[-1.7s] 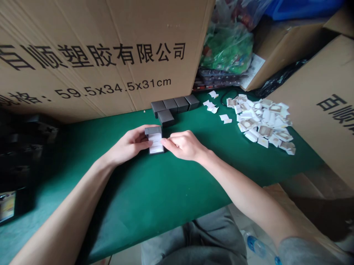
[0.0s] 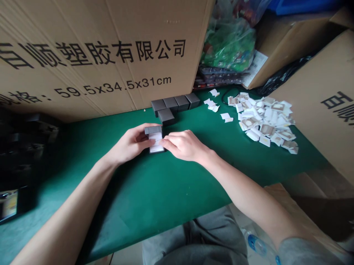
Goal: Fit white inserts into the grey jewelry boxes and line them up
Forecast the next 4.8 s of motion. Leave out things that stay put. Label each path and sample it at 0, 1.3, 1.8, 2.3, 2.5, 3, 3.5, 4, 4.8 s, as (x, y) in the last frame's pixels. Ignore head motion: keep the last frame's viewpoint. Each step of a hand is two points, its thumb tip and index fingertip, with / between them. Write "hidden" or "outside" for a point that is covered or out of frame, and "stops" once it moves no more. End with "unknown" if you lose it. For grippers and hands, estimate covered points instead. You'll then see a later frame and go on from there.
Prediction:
left hand: (160, 141)/(161, 128) (160, 147)/(159, 119) (160, 147)/(160, 120) (160, 148)/(160, 120) (160, 147)/(160, 120) (160, 149)/(160, 119) (161, 146)/(163, 123) (158, 144)/(160, 121) (157, 144)/(158, 120)
right hand: (160, 141)/(167, 148) (163, 146)/(175, 156) (163, 145)/(172, 153) (161, 146)/(169, 153) (162, 146)/(164, 149) (163, 148)/(171, 155) (166, 135)/(167, 140) (164, 134)/(163, 129) (164, 129)/(164, 132)

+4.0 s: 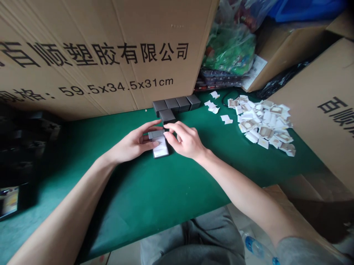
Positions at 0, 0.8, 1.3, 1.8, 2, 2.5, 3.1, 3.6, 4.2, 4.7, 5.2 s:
grey jewelry box with white lining: (159, 144) (160, 143) (160, 143) (163, 137) stops
left hand: (160, 144)/(162, 121) (158, 144)/(160, 120) (157, 143)/(159, 121) (162, 157)/(165, 123) (164, 157)/(167, 133) (163, 156)/(167, 128) (163, 157)/(170, 130) (163, 157)/(169, 134) (163, 156)/(169, 132) (165, 157)/(170, 131) (164, 154)/(167, 128)
right hand: (166, 134)/(164, 129) (166, 129)/(165, 132) (165, 128)/(164, 135) (170, 121)/(169, 132) (169, 124)/(167, 132) (168, 127)/(166, 136) (167, 131)/(163, 137) (169, 131)/(161, 132) (168, 129)/(164, 136) (167, 132)/(161, 133) (168, 137)/(159, 127)

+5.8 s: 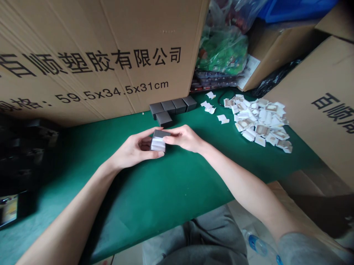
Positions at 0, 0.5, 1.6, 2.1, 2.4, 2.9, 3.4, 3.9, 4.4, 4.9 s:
left hand: (163, 156)/(164, 131) (163, 155)/(164, 133) (164, 152)/(163, 134) stops
right hand: (164, 141)/(156, 131) (162, 143)/(156, 133) (161, 149)/(155, 134) (161, 146)/(154, 134) (161, 142)/(155, 133) (162, 141)/(154, 133) (161, 143)/(155, 135) (162, 145)/(155, 136) (162, 142)/(154, 134) (163, 146)/(155, 132)

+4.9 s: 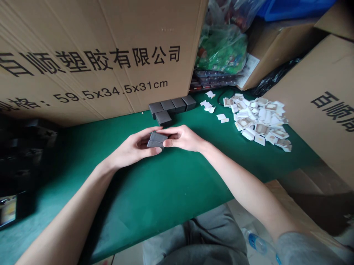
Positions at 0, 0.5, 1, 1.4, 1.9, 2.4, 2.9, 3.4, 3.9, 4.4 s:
grey jewelry box with white lining: (157, 141) (156, 141) (156, 141) (156, 141) (155, 141) (171, 147) (186, 123) (177, 117) (176, 116) (174, 114)
left hand: (162, 150)/(162, 130) (162, 150)/(162, 130) (162, 150)/(162, 130) (162, 149)/(162, 130) (161, 149)/(162, 129) (162, 147)/(165, 136) (161, 145)/(164, 139) (157, 136)/(158, 130) (162, 142)/(163, 133) (159, 137)/(159, 128)
right hand: (163, 146)/(154, 132) (162, 149)/(154, 133) (162, 149)/(154, 133) (162, 148)/(154, 133) (162, 147)/(154, 133) (174, 148)/(164, 142) (187, 127)/(183, 116) (183, 122)/(179, 117) (177, 120)/(171, 113) (174, 123)/(161, 121)

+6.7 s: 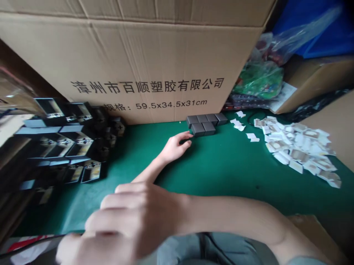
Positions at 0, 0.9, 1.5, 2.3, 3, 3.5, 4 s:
grey jewelry box with bare hinge: (82, 112) (82, 112) (98, 117) (122, 124) (191, 136) (187, 136) (187, 136)
left hand: (191, 142)/(193, 138) (189, 145)/(193, 143) (189, 143)/(193, 143) (183, 133)/(186, 132) (191, 137)/(188, 128) stops

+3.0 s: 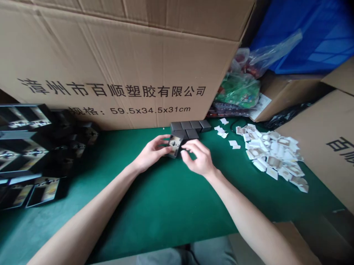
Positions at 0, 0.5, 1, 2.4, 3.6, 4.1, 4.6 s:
small white insert: (218, 129) (218, 129) (217, 128) (210, 127) (177, 145) (173, 147) (172, 150)
right hand: (185, 151)/(182, 149) (215, 136)/(218, 129) (211, 134)/(213, 133) (215, 132)/(215, 126) (185, 157)/(176, 148) (179, 161)/(170, 150) (179, 162)/(170, 153)

